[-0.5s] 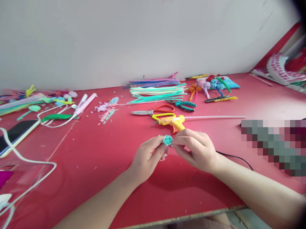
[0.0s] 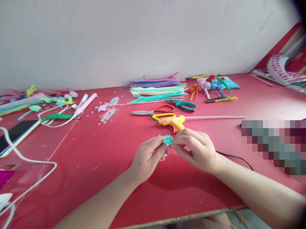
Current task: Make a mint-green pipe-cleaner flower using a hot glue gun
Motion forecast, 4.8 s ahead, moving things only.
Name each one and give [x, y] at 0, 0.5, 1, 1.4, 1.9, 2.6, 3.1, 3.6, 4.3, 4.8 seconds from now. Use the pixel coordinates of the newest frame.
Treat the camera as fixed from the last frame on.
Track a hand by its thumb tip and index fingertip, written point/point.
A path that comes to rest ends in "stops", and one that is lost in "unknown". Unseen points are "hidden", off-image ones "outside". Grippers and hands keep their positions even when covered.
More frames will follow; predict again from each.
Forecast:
mint-green pipe-cleaner flower with stem: [168, 141] [167, 138] [167, 138] [162, 133] [158, 131] [147, 125] [151, 127] [175, 147] stops
yellow hot glue gun: [175, 122] [175, 122] [175, 122] [174, 122] [179, 113] [185, 122] [185, 122] [168, 133] stops
long translucent glue stick: [216, 118] [216, 118] [216, 118] [216, 118] [212, 110] [226, 122] [224, 127] [229, 122] [236, 113] [220, 122]
left hand: [166, 144]/[167, 155] [167, 143]/[168, 154] [169, 143]/[169, 150] [164, 137]/[168, 143] [159, 135]/[165, 142] [150, 129]/[155, 135] [155, 133]/[161, 137] [178, 152]/[183, 161] stops
right hand: [177, 146]/[172, 145] [176, 145]/[172, 144] [174, 139]/[167, 134] [178, 127]/[184, 129] [180, 123]/[182, 123] [183, 128]/[178, 135] [183, 125]/[177, 132] unknown

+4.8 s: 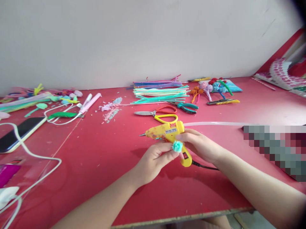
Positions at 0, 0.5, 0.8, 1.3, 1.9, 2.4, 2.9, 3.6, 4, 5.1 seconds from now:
mint-green pipe-cleaner flower with stem: [177, 147] [152, 126] stops
yellow hot glue gun: [170, 133] [189, 117] [186, 129] [184, 130] [184, 130] [185, 130] [185, 131] [185, 131] [185, 131] [179, 122]
long translucent glue stick: [222, 123] [227, 118] [231, 138] [228, 137] [228, 135] [228, 135] [228, 137] [227, 139] [227, 140] [219, 122]
left hand: [178, 151]/[184, 160] [154, 131]/[158, 137] stops
right hand: [176, 136]/[174, 145] [182, 128]/[179, 130] [180, 135]/[175, 137] [179, 135]/[182, 147] [178, 136]/[185, 147] [179, 135]/[184, 148] [179, 135]/[181, 147] [179, 136]/[182, 147] [178, 137]/[179, 146] [181, 128]/[189, 130]

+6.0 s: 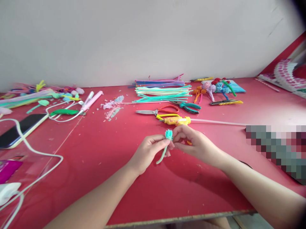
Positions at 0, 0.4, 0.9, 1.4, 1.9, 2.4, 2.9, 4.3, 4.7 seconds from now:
left hand: [169, 140]/[174, 148] [169, 140]/[173, 149] [170, 143]/[171, 155] [171, 144]/[172, 156] [171, 144]/[172, 155] [172, 145]/[169, 155] [171, 144]/[169, 155] [168, 144]/[167, 155] [169, 144]/[166, 156]
right hand: [174, 144]/[174, 139] [177, 139]/[178, 142] [178, 140]/[179, 143] [179, 140]/[177, 142] [179, 140]/[176, 140] [178, 144]/[175, 145] [181, 141]/[178, 143] stops

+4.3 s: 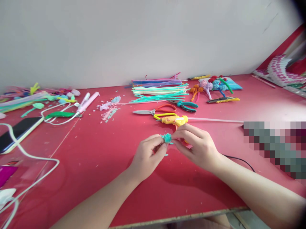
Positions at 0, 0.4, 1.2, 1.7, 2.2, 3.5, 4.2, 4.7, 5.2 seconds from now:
mint-green pipe-cleaner flower with stem: [167, 138] [167, 138] [168, 137] [168, 140] [169, 139] [164, 133] [160, 132] [168, 139] [151, 124]
yellow hot glue gun: [177, 121] [177, 121] [177, 121] [177, 121] [177, 121] [176, 122] [185, 115] [183, 118] [190, 113]
long translucent glue stick: [218, 120] [218, 120] [218, 120] [218, 120] [218, 120] [218, 120] [227, 117] [227, 120] [233, 119]
left hand: [165, 144]/[164, 155] [166, 144]/[163, 157] [167, 143]/[168, 152] [166, 143]/[171, 146] [167, 145]/[172, 148] [158, 138]/[161, 134] [162, 139]/[168, 146] [168, 141]/[173, 147] [155, 130]/[158, 133]
right hand: [176, 142]/[173, 141] [176, 142]/[173, 142] [177, 141]/[174, 142] [177, 147]/[174, 147] [179, 146]/[176, 147] [179, 129]/[188, 129] [180, 130]/[177, 130] [179, 134]/[175, 135] [182, 129]/[181, 127]

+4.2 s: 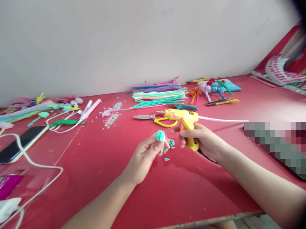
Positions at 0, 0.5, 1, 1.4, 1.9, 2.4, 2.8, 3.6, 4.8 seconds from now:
mint-green pipe-cleaner flower with stem: [161, 137] [169, 143] [152, 129] stops
yellow hot glue gun: [185, 119] [183, 122] [190, 117] [187, 129] [185, 133] [185, 132] stops
long translucent glue stick: [226, 120] [225, 123] [232, 122] [231, 130] [230, 136] [230, 134] stops
left hand: [163, 144]/[169, 151] [169, 146]/[174, 152] [155, 135]/[159, 138] [154, 133]/[158, 138] stops
right hand: [180, 134]/[178, 134] [179, 138]/[176, 139] [183, 133]/[181, 131] [183, 133]/[180, 142] [179, 138]/[181, 148] [180, 136]/[185, 148] stops

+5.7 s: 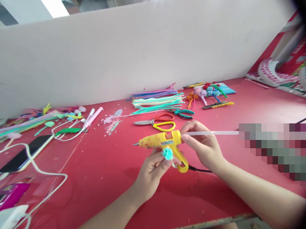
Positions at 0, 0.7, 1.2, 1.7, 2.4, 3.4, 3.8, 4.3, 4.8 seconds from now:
mint-green pipe-cleaner flower with stem: [168, 154] [169, 155] [165, 152] [168, 152] [149, 135] stops
yellow hot glue gun: [165, 141] [166, 142] [163, 141] [167, 140] [180, 128] [182, 138] stops
long translucent glue stick: [215, 133] [246, 116] [244, 126] [216, 133] [211, 127] [217, 139] stops
left hand: [169, 159]/[179, 164] [172, 160]/[181, 168] [166, 157]/[174, 163] [169, 156]/[177, 164] [149, 139]/[155, 147] stops
right hand: [181, 136]/[184, 135] [185, 131]/[191, 147] [184, 131]/[189, 140] [172, 144]/[174, 155] [180, 145]/[175, 145] [175, 142]/[178, 153] [175, 141]/[181, 154] [175, 141]/[183, 155] [175, 141]/[185, 157]

